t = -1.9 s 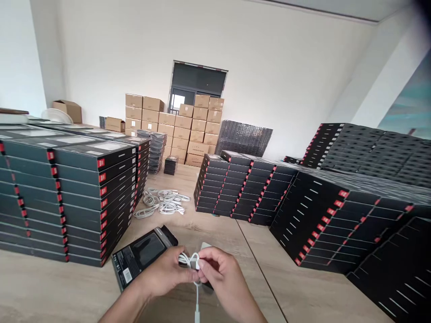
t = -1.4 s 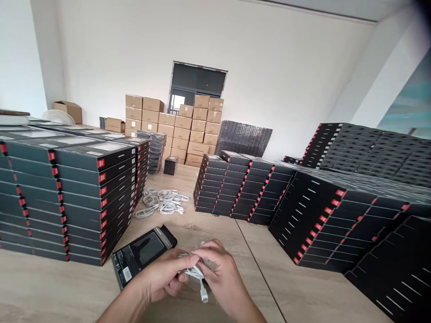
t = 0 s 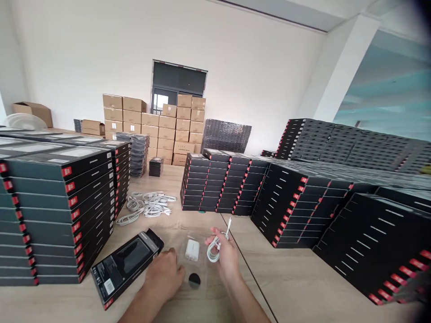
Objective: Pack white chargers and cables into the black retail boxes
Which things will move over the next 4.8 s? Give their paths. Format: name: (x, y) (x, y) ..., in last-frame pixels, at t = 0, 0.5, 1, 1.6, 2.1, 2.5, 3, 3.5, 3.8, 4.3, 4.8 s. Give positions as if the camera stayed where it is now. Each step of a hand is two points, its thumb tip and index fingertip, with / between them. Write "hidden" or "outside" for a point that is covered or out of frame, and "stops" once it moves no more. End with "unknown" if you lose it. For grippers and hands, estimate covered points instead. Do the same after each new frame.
coiled white cable: (214, 249) (193, 248) (193, 248) (191, 248) (184, 247) (182, 251) (187, 252) (184, 254) (179, 253) (178, 259) (181, 258)
clear plastic tray with white charger: (193, 261) (178, 228) (177, 233) (177, 237) (172, 235) (171, 236) (177, 237) (177, 238) (170, 238) (166, 247) (167, 246)
left hand: (179, 265)/(179, 267) (182, 246)/(174, 229) (187, 252)/(182, 239) (185, 251)/(181, 237) (182, 243)/(181, 234) (182, 245)/(181, 235) (189, 253)/(186, 236) (189, 263)/(189, 236) (180, 261)/(184, 238) (174, 242)/(176, 230) (177, 244)/(175, 224)
right hand: (215, 226)/(211, 229) (193, 245)/(191, 250) (194, 251)/(187, 255) (197, 229)/(191, 224) (193, 235)/(185, 223) (191, 236)/(186, 227) (197, 238)/(192, 236) (187, 243)/(186, 244) (184, 249)/(179, 241) (188, 247)/(184, 233) (191, 237)/(194, 240)

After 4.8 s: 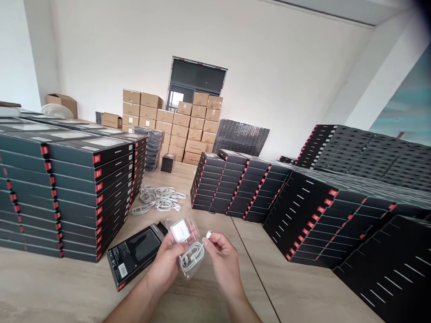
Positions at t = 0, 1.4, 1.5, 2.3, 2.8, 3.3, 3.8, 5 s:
coiled white cable: (193, 257) (187, 274) (186, 274) (184, 268) (187, 264) (188, 269) (183, 273) (180, 266)
clear plastic tray with white charger: (185, 243) (184, 255) (184, 255) (182, 250) (182, 248) (183, 251) (182, 253) (178, 247)
left hand: (190, 242)/(189, 222) (191, 249)/(192, 236) (192, 249)/(192, 237) (189, 245)/(188, 233) (189, 241)/(187, 230) (190, 244)/(186, 227) (188, 249)/(187, 235) (179, 244)/(180, 222)
right hand: (204, 237)/(206, 241) (198, 244)/(190, 233) (196, 245)/(189, 236) (195, 243)/(187, 232) (196, 239)/(194, 230) (198, 241)/(189, 232) (195, 247)/(187, 240) (208, 237)/(203, 222)

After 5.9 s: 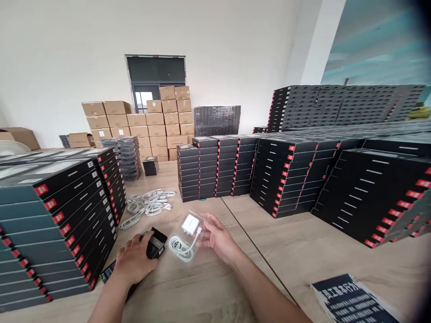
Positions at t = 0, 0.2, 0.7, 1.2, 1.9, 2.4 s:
coiled white cable: (181, 248) (175, 232) (176, 232) (180, 248) (186, 247) (187, 253)
clear plastic tray with white charger: (187, 235) (186, 223) (187, 222) (190, 234) (178, 242) (177, 251)
black retail box with window: (136, 260) (142, 264) (152, 251) (166, 253) (175, 248) (176, 252)
left hand: (152, 260)/(152, 234) (158, 268)/(160, 233) (164, 251)/(169, 216) (175, 266)/(178, 220) (170, 235)/(163, 222) (163, 237)/(167, 234)
right hand: (203, 219)/(201, 215) (204, 219)/(205, 207) (203, 219)/(203, 206) (193, 245)/(189, 234) (194, 224)/(193, 216) (188, 232)/(185, 231)

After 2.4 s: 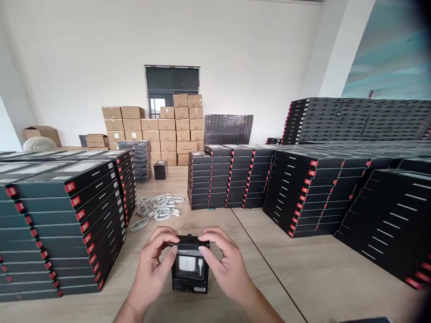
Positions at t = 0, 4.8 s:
left hand: (175, 246)/(179, 243) (163, 225)/(161, 218)
right hand: (202, 245)/(199, 243) (182, 254)/(179, 236)

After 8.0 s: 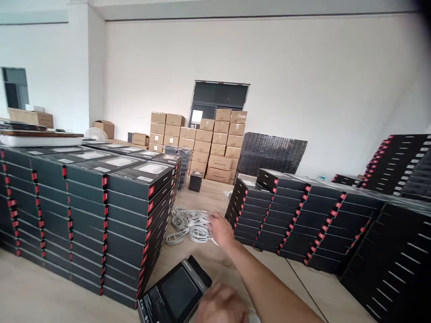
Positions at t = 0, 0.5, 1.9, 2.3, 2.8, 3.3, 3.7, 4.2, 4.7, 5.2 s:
coiled white cable: (205, 224) (247, 314) outside (263, 321) (258, 316) outside outside outside outside outside
left hand: (241, 313)/(244, 309) (251, 308)/outside (258, 313)/outside (262, 315)/outside (261, 316)/(258, 322) (262, 317)/outside (256, 305)/outside (254, 305)/outside outside outside
right hand: (204, 221)/(205, 224) (263, 307)/(254, 313) (289, 297)/(279, 289) (284, 304)/(271, 293) (277, 306)/(266, 304) (273, 307)/outside (263, 311)/outside (272, 306)/(257, 287) (257, 315)/(249, 313) outside

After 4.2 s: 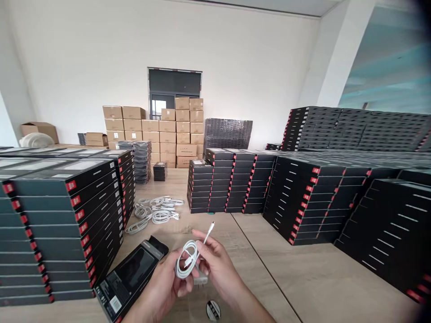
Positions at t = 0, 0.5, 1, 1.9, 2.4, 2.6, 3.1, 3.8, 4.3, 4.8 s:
coiled white cable: (187, 259) (185, 262) (180, 281) (183, 267) (182, 261) (179, 258) (178, 255) (178, 250) (182, 253) (184, 255)
left hand: (186, 245)/(194, 259) (193, 262)/(191, 267) (189, 273)/(196, 281) (187, 259)/(189, 263) (187, 248)/(188, 257) (184, 243)/(184, 254) (182, 244)/(184, 251) (182, 245)/(183, 252) (184, 247)/(185, 254) (185, 250)/(188, 258)
right hand: (198, 240)/(194, 233) (188, 250)/(187, 252) (184, 257)/(184, 260) (185, 256)/(181, 253) (194, 241)/(189, 250) (194, 242)/(188, 251) (189, 250)/(187, 251) (187, 259)/(181, 254) (184, 251)/(188, 252) (187, 256)/(193, 258)

